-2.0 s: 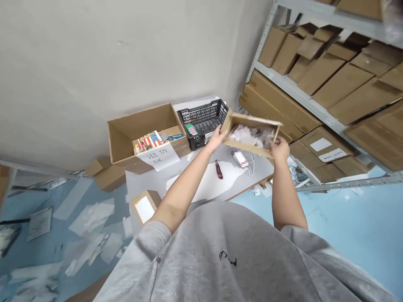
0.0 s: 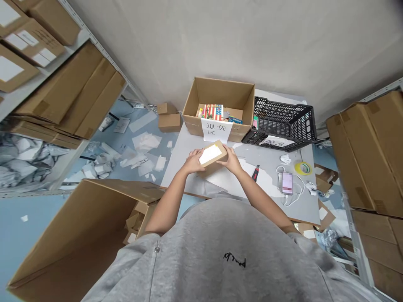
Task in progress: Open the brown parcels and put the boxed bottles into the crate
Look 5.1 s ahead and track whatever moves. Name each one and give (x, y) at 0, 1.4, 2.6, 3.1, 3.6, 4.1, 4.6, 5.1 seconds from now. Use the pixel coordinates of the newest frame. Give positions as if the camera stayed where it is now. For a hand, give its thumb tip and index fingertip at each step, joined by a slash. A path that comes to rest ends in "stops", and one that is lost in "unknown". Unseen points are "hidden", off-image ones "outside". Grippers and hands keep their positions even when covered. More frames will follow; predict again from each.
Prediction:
small brown parcel with white label: (212, 154) (224, 165) (223, 166) (223, 165) (225, 164) (224, 165) stops
red and black utility knife: (255, 174) (254, 169) (240, 176) (244, 176) (243, 173) (244, 175) (241, 175) (241, 179)
left hand: (205, 171)/(205, 148) (219, 168)/(209, 166) (214, 168)/(212, 163) (215, 172)/(211, 164) (217, 163)/(213, 159) (216, 168)/(212, 162) (213, 169)/(211, 166) (215, 178)/(211, 167)
right hand: (216, 161)/(222, 144) (251, 171)/(253, 166) (234, 176)/(239, 173) (235, 175)/(241, 174) (236, 172)/(240, 170) (236, 172)/(240, 172) (234, 174)/(238, 171) (233, 178)/(237, 175)

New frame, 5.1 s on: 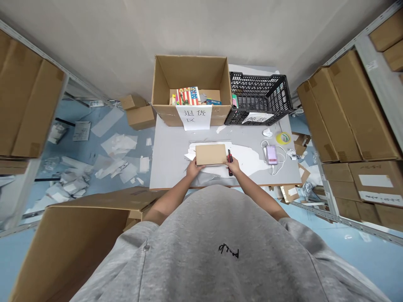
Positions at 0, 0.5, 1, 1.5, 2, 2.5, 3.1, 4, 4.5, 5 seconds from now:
small brown parcel with white label: (211, 154) (208, 156) (224, 148) (220, 144) (212, 148) (201, 149) (206, 151) stops
red and black utility knife: (230, 161) (229, 156) (236, 152) (237, 153) (233, 156) (215, 162) (227, 153) (203, 152) (205, 151) (217, 151)
left hand: (204, 166)/(199, 157) (198, 157)/(195, 154) (220, 159)/(216, 150) (224, 156)/(224, 148) (202, 150)/(197, 147) (184, 153)/(187, 152) (201, 154)/(190, 151) (200, 154)/(192, 154) stops
right hand: (223, 162)/(226, 158) (223, 156)/(224, 153) (230, 150)/(232, 145) (233, 148)/(234, 145) (228, 153)/(229, 151) (212, 163)/(208, 157) (225, 154)/(224, 152) (200, 153)/(196, 149) (204, 153)/(197, 148) (217, 153)/(210, 148)

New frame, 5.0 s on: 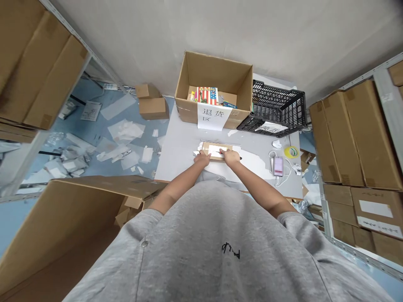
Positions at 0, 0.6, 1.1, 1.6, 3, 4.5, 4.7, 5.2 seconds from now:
red and black utility knife: (227, 154) (237, 157) (241, 159) (243, 156) (230, 163) stops
left hand: (210, 153)/(202, 153) (209, 153)/(202, 154) (209, 153)/(202, 154) (214, 153)/(209, 141) (226, 153)/(229, 146) (229, 151)/(228, 145) (229, 152)/(228, 146) (229, 154)/(228, 146)
right hand: (227, 155)/(221, 149) (237, 159)/(231, 152) (242, 161)/(235, 153) (240, 157)/(241, 154) (232, 158)/(229, 160) stops

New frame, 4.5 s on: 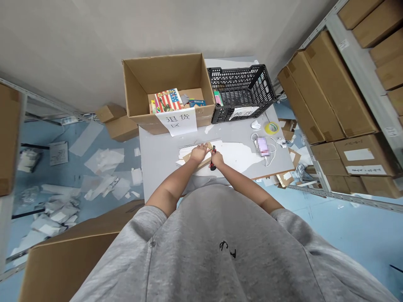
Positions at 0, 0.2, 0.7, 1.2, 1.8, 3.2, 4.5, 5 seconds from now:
red and black utility knife: (213, 158) (213, 160) (214, 160) (214, 159) (220, 152) (224, 165) (227, 162) (214, 155)
left hand: (209, 150)/(206, 143) (209, 150)/(207, 144) (211, 153)/(208, 145) (209, 150)/(207, 145) (212, 161)/(211, 150) (219, 163)/(213, 158) (208, 167)/(207, 147) (196, 147)/(184, 146)
right hand: (212, 151)/(211, 155) (212, 153)/(211, 157) (214, 154)/(211, 157) (214, 153)/(212, 157) (211, 154)/(216, 152) (221, 163)/(219, 157) (225, 162)/(223, 161) (208, 161)/(212, 155)

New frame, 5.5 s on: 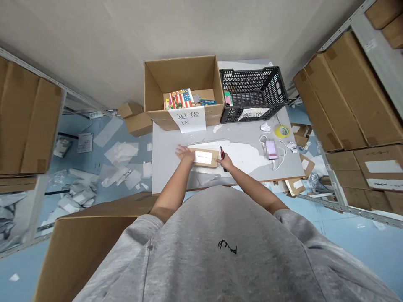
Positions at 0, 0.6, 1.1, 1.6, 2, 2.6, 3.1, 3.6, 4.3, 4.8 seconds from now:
red and black utility knife: (223, 157) (226, 153) (224, 159) (219, 157) (219, 156) (226, 153) (227, 149) (231, 161) (230, 164) (233, 165)
left hand: (198, 150)/(191, 147) (213, 155)/(208, 146) (215, 151)/(212, 142) (216, 150)/(212, 142) (216, 149)/(212, 142) (217, 152)/(214, 144) (221, 164)/(218, 153) (224, 162)/(221, 154) (223, 156)/(222, 157) (219, 157)/(219, 150)
right hand: (215, 160)/(221, 156) (218, 155)/(224, 152) (221, 151)/(220, 156) (218, 150)/(216, 156) (217, 151)/(216, 156) (223, 148)/(223, 152) (219, 151)/(226, 150) (230, 161)/(228, 153) (228, 162)/(227, 155) (230, 162)/(228, 158)

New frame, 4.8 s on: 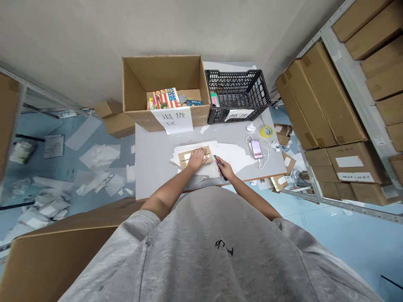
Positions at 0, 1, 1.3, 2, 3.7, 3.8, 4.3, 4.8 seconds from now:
small brown parcel with white label: (195, 157) (196, 162) (196, 161) (197, 152) hidden (194, 146) stops
red and black utility knife: (220, 166) (215, 156) (215, 160) (215, 143) (204, 144) (209, 144) (222, 145) (224, 141)
left hand: (207, 158)/(206, 151) (189, 158)/(186, 157) (188, 154)/(186, 157) unknown
right hand: (218, 163)/(216, 159) (209, 158)/(211, 156) (208, 164)/(210, 157) (209, 146)/(212, 146) (201, 146)/(196, 144) (205, 145)/(200, 144) (219, 146)/(212, 142) (220, 143)/(222, 137)

